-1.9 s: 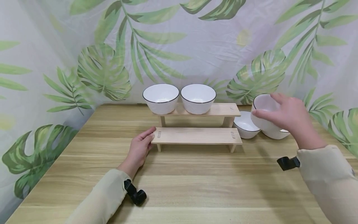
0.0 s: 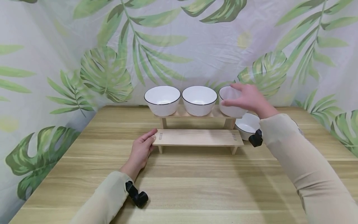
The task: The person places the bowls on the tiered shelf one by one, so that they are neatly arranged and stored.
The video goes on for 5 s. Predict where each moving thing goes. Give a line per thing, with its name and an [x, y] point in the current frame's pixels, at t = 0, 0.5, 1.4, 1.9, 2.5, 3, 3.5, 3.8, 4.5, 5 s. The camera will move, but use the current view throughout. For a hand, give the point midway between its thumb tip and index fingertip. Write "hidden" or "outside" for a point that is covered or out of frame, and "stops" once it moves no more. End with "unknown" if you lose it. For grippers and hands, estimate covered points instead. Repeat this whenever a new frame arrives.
right hand: [219, 94] [217, 94] [226, 84] [240, 76] [263, 77] [270, 90] [271, 106] [269, 113] [267, 119] [268, 119]

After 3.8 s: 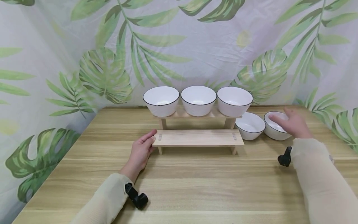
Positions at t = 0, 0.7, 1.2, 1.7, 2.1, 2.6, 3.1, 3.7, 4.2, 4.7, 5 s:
white bowl with black rim: [279, 126] [278, 125] [279, 126] [279, 127] [285, 121] [287, 107] [285, 92] [265, 86] [237, 93] [206, 107] [194, 117]
right hand: [270, 112] [268, 118] [268, 118] [268, 120] [274, 116] [275, 99] [276, 80] [253, 75] [224, 84] [197, 99] [185, 111]

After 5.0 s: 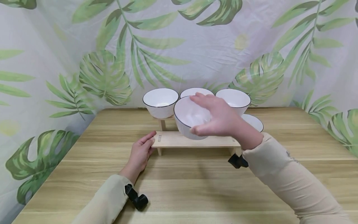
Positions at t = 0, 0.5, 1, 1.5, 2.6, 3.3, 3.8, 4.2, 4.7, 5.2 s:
white bowl with black rim: [194, 118] [180, 135] stops
right hand: [184, 113] [169, 131] [168, 133] [168, 133] [170, 121] [191, 94] [218, 79] [239, 78] [257, 84] [255, 102]

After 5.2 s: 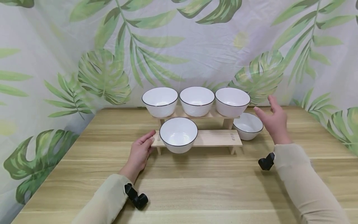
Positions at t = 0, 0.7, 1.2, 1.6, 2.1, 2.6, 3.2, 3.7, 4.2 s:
white bowl with black rim: [248, 126] [248, 126] [247, 126] [248, 125] [249, 126] [253, 123] [262, 114] [270, 106] [267, 103]
right hand: [255, 101] [238, 114] [235, 118] [235, 119] [239, 120] [242, 117] [253, 108] [260, 98] [256, 95]

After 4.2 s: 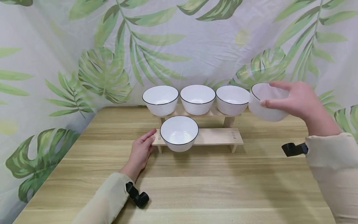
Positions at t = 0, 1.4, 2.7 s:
white bowl with black rim: [269, 102] [224, 122] [216, 133]
right hand: [257, 93] [212, 118] [203, 128]

